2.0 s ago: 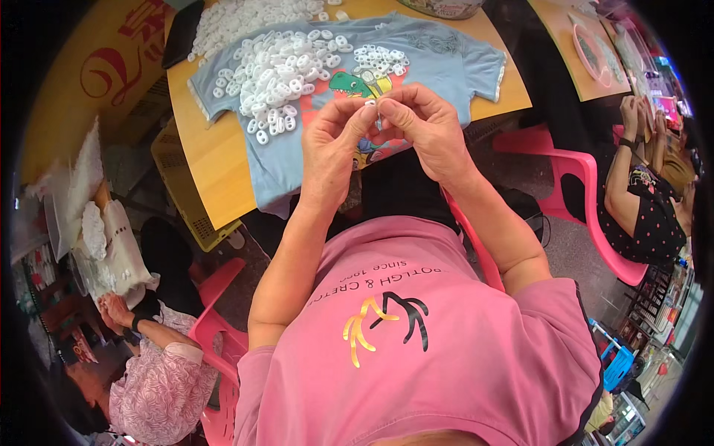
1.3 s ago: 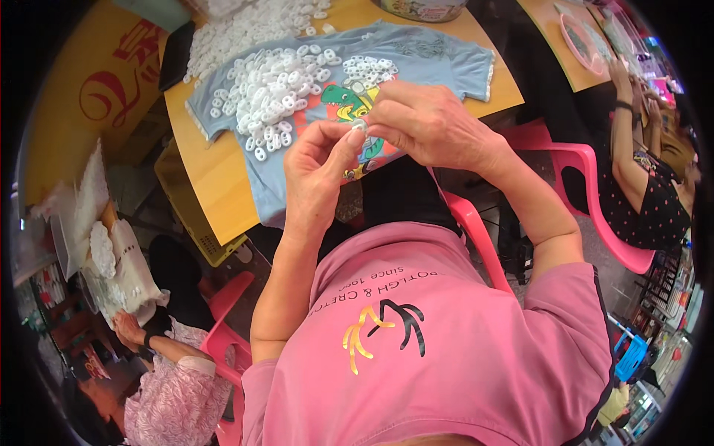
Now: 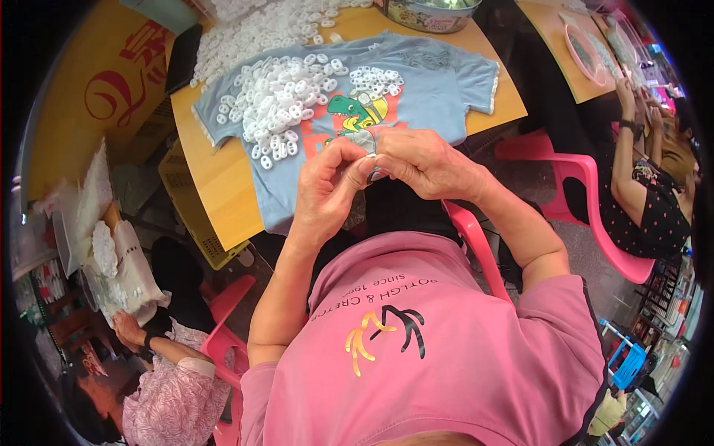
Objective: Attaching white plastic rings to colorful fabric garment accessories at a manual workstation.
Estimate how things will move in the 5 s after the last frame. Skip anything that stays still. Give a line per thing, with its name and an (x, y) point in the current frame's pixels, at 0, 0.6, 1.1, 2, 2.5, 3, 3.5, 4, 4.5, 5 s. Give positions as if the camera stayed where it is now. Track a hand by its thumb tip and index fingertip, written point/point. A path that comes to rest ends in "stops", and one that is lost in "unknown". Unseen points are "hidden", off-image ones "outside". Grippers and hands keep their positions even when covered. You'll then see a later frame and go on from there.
small white plastic cord-lock insert: (371, 157) (337, 133) (327, 124) (339, 120) (339, 117) (340, 120) (339, 119) (342, 122) (334, 125) (331, 141)
white oval two-hole plastic shell: hidden (338, 64) (347, 76) (364, 111) (352, 105) (354, 105) (351, 108) (347, 116) (337, 120) (333, 135)
left hand: (370, 162)/(367, 165) (338, 137)/(340, 142) (328, 129)/(332, 133) (338, 123)/(343, 119) (340, 124)/(341, 124) (341, 124)/(343, 126) (338, 123)/(343, 126) (341, 126)/(345, 131) (333, 126)/(338, 133) (321, 142)/(345, 115)
right hand: (381, 162)/(389, 163) (342, 62)/(345, 50) (352, 78)/(342, 70) (367, 114)/(362, 107) (366, 107)/(358, 101) (369, 104)/(363, 99) (363, 110)/(358, 104) (359, 114)/(347, 103) (347, 123)/(336, 110) (350, 128)/(337, 90)

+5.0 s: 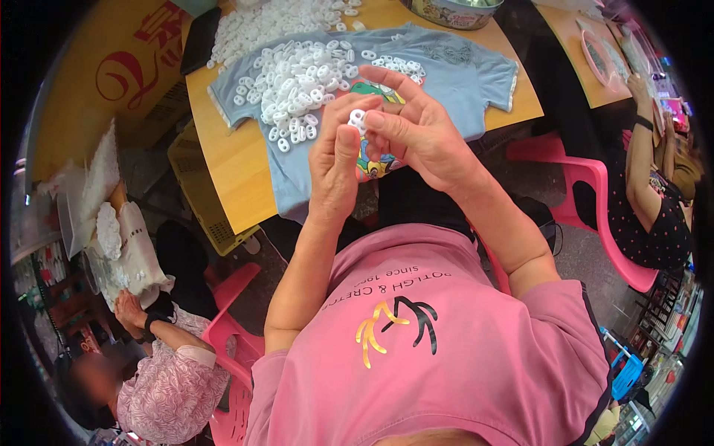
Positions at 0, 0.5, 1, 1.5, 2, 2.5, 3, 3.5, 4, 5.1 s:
small white plastic cord-lock insert: (355, 124) (347, 137) (171, 174) hidden hidden hidden hidden hidden hidden hidden
white oval two-hole plastic shell: (357, 118) (347, 134) (171, 174) hidden hidden hidden hidden hidden hidden hidden
small white plastic cord-lock insert: hidden hidden hidden hidden hidden hidden hidden (416, 67) (402, 103) (391, 115)
left hand: (347, 124)/(370, 100) (344, 144)/(373, 131) (176, 167)/(169, 159) (424, 209)/(432, 198) (393, 181)/(396, 172) (390, 178)/(395, 169) (392, 180)/(399, 169) (396, 180)/(397, 171) (384, 121)/(386, 111) (388, 118)/(387, 113)
right hand: (376, 112)/(362, 75) (364, 138)/(357, 84) (423, 84)/(417, 77) (424, 68)/(424, 60) (444, 68)/(446, 62) (444, 66)/(445, 60) (437, 62)/(440, 56) (423, 69)/(423, 57) (410, 109)/(407, 104) (425, 101)/(422, 89)

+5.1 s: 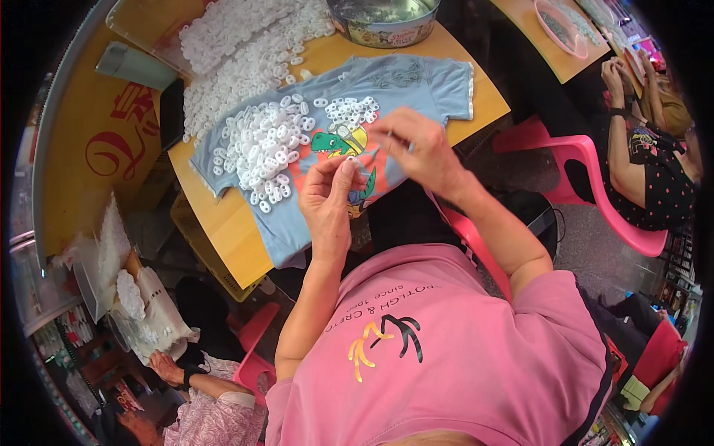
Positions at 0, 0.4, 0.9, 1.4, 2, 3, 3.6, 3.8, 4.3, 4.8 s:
small white plastic cord-lock insert: (351, 159) (361, 171) stops
left hand: (348, 164)/(348, 158) (356, 177)/(354, 169) stops
right hand: (381, 137)/(374, 126) (394, 90)/(393, 84) (393, 82)/(396, 78) (403, 95)/(407, 89) (393, 94)/(394, 89) (397, 80)/(398, 74) (400, 92)/(405, 84) (406, 91)/(410, 84) (386, 91)/(388, 85) (406, 81)/(406, 75)

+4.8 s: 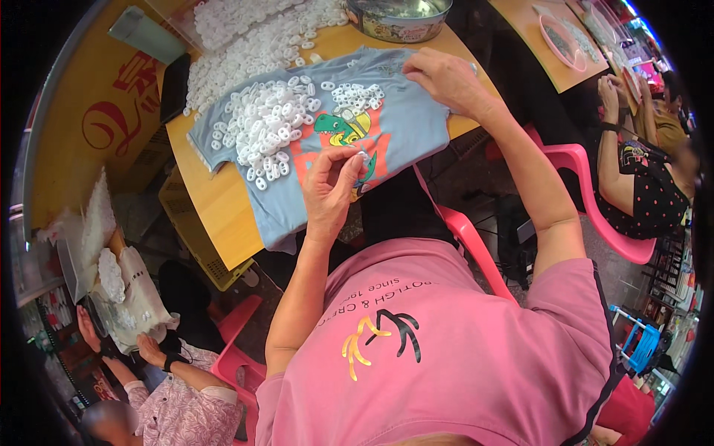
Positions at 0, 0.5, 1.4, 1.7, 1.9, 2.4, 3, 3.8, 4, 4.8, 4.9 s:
small white plastic cord-lock insert: (363, 155) (363, 156) (363, 152) (347, 138) (341, 141) (345, 156) (338, 150) (347, 141) stops
right hand: (412, 74)/(412, 69) (404, 86)/(407, 82) (401, 88)/(403, 83) (411, 83)/(402, 73) (422, 82)/(417, 74) (410, 90)/(419, 84) (388, 117)/(390, 114) (356, 126)/(352, 134) stops

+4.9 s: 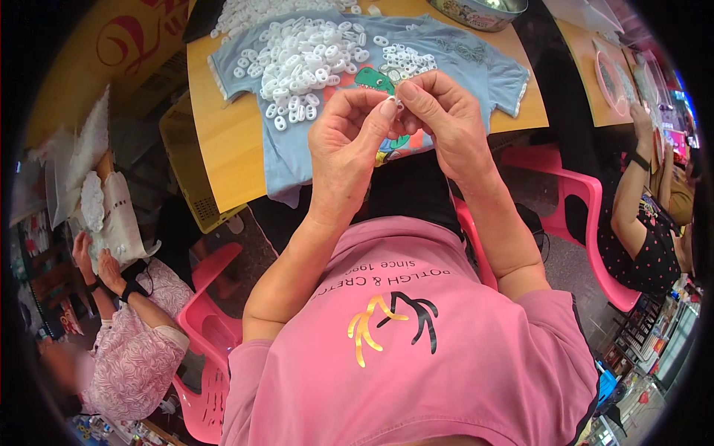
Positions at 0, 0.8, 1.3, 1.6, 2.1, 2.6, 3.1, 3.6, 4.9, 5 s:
small white plastic cord-lock insert: (396, 103) (390, 101) (377, 99) (374, 96) (378, 104) (376, 106) (375, 109) (372, 99) (362, 98) (356, 94)
left hand: (391, 106)/(387, 100) (389, 107)/(384, 102) (380, 103)/(378, 103) (368, 96)/(368, 96) (376, 107)/(375, 103) (373, 108)/(371, 107) (372, 110)/(371, 108) (374, 106)/(368, 100) (362, 101)/(357, 97) (354, 98)/(352, 95)
right hand: (409, 87)/(400, 96) (403, 92)/(398, 100) (385, 94)/(381, 99) (391, 81)/(381, 91) (391, 101)/(397, 94) (386, 101)/(392, 101) (389, 111)/(395, 98) (379, 97)/(386, 100) (378, 102)/(379, 95) (374, 96)/(372, 89)

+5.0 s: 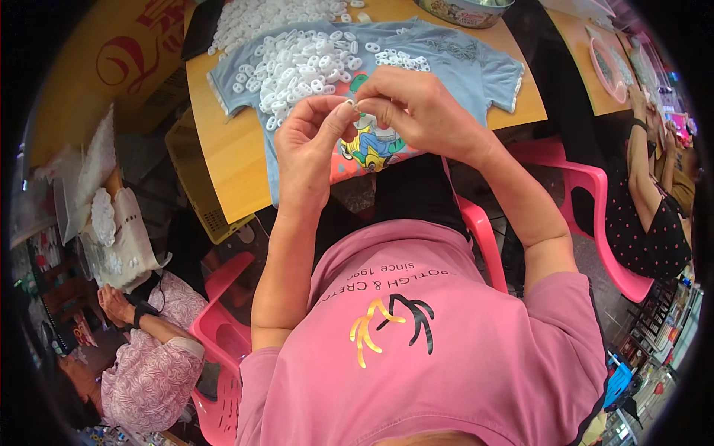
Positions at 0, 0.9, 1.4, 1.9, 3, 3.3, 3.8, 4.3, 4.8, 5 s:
small white plastic cord-lock insert: (350, 103) (360, 116) (344, 113) (348, 106) (361, 114) (363, 114) (364, 114) (364, 113) (358, 116) (356, 120)
white oval two-hole plastic shell: (373, 48) (373, 48) (369, 45) (367, 96) (376, 108) (376, 105) (368, 109) (368, 109) (362, 111) (359, 115)
left hand: (349, 107)/(347, 104) (356, 120)/(354, 118) (342, 117)/(341, 115) (343, 108)/(342, 102) (357, 120)/(356, 114) (361, 117)/(359, 117) (361, 118)/(360, 118) (360, 116)/(360, 114) (350, 118)/(355, 110) (341, 118)/(356, 108)
right hand: (368, 104)/(365, 97) (373, 117)/(369, 118) (372, 45)/(374, 36) (374, 103)/(367, 100) (390, 106)/(378, 102) (392, 105)/(382, 99) (383, 113)/(377, 103) (380, 115)/(371, 99) (376, 109)/(363, 99) (375, 114)/(361, 91)

